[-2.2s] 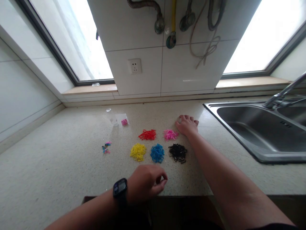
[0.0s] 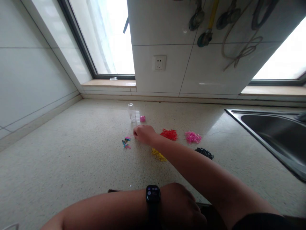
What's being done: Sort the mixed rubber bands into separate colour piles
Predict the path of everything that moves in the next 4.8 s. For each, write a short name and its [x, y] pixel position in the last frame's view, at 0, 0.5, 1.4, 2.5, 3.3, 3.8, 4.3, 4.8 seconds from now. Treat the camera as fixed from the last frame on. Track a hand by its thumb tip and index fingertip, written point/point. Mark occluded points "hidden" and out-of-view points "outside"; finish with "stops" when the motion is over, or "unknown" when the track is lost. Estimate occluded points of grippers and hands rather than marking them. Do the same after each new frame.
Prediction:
pink rubber band: [134, 136] [188, 123] [182, 135] [181, 135] hidden hidden hidden hidden
left hand: outside/[197, 225] outside/[191, 222] outside/[197, 226] [204, 228]/[196, 223] [201, 225]/[191, 221] [200, 226]/[194, 222] [191, 192]/[192, 190] [126, 140]/[124, 140]
right hand: [135, 135]/[136, 136] [188, 123]/[187, 124] [200, 128]/[197, 128] [187, 137]/[181, 135] [190, 136]/[187, 138] [201, 125]/[196, 125] stops

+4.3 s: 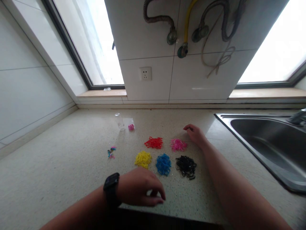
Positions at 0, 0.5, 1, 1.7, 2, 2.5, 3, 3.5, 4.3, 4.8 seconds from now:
black rubber band: hidden hidden [109, 151] [162, 166] [180, 170] hidden hidden hidden hidden hidden
left hand: [161, 205]/[164, 203] [110, 150]/[109, 149] [108, 151]/[107, 151] [159, 169]/[160, 168] [176, 170]/[177, 169] [179, 184]/[180, 184] outside outside outside outside
right hand: [188, 130]/[184, 130] [187, 131]/[183, 131] [186, 131]/[183, 131] [185, 131]/[182, 131] [185, 131]/[182, 131] [185, 131]/[181, 131] [186, 131]/[182, 132] [185, 131]/[183, 130] [112, 157]/[115, 153] [111, 157]/[113, 154]

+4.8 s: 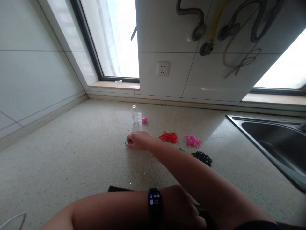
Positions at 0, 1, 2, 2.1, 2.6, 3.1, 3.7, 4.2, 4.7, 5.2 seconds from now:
pink rubber band: hidden hidden hidden [130, 138] [133, 137] [178, 144] hidden hidden hidden hidden
left hand: outside/[192, 225] [198, 228]/[190, 225] [196, 227]/[190, 229] [196, 227]/[191, 229] [197, 228]/[193, 226] [195, 229]/[192, 222] [195, 222]/[190, 221] [200, 222]/[205, 220] [136, 131]/[135, 132] [130, 138]/[128, 138]
right hand: [129, 147]/[130, 144] [137, 140]/[137, 141] [134, 144]/[134, 144] [134, 144]/[133, 143] [135, 138]/[135, 139] [180, 145]/[179, 145] [200, 129]/[199, 130] [204, 127]/[202, 129] stops

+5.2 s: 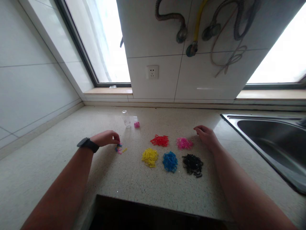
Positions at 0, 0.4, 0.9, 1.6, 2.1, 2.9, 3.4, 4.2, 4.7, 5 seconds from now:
pink rubber band: [119, 144] [120, 141] [145, 143] [178, 141] hidden hidden hidden hidden hidden hidden
blue rubber band: hidden hidden hidden hidden hidden hidden hidden [121, 144] [125, 139] [137, 136]
left hand: [121, 143]/[119, 143] [121, 142]/[119, 143] [145, 141]/[143, 142] [180, 141]/[178, 138] [190, 205]/[194, 209] outside/[181, 223] outside/[176, 225] outside outside outside/[178, 228]
right hand: [195, 128]/[194, 130] [195, 128]/[194, 130] [195, 128]/[193, 130] [194, 128]/[192, 130] [194, 128]/[192, 130] [194, 128]/[194, 130] [149, 138]/[148, 137] [121, 145]/[124, 144] [126, 138]/[129, 138] [141, 137]/[142, 137]

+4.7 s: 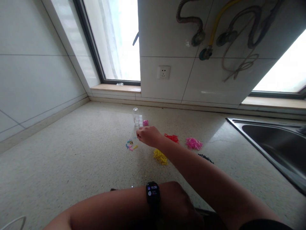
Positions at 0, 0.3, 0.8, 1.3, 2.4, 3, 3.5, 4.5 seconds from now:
blue rubber band: [137, 136] [151, 133] [184, 158] hidden hidden hidden hidden hidden
blue rubber band: hidden hidden hidden hidden hidden [127, 143] [148, 139] [186, 155]
left hand: outside/[200, 228] outside/[195, 224] outside/[196, 223] outside/[193, 222] [133, 137]/[133, 137] [128, 142]/[125, 142] [149, 142]/[146, 142] [186, 155]/[182, 156]
right hand: [139, 136]/[140, 136] [155, 135]/[155, 135] [188, 159]/[187, 159] [205, 131]/[204, 131] [205, 133]/[204, 133] stops

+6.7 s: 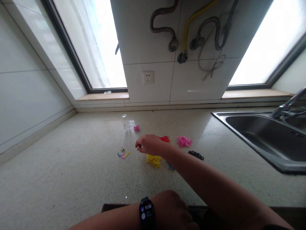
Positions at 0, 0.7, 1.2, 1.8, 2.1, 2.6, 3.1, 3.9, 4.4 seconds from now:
yellow rubber band: [128, 155] [140, 156] [159, 170] [159, 170] [159, 170] [158, 168] hidden hidden hidden
left hand: outside/[188, 227] outside/[190, 228] outside/[186, 226] [193, 229]/[190, 225] [200, 216]/[194, 187] [190, 215]/[183, 179] [192, 208]/[186, 195] [124, 149]/[125, 148] [125, 150]/[124, 150]
right hand: [140, 149]/[137, 148] [143, 156]/[143, 157] [156, 156]/[154, 157] [202, 126]/[201, 126] [198, 127]/[197, 127] [196, 130]/[194, 129] stops

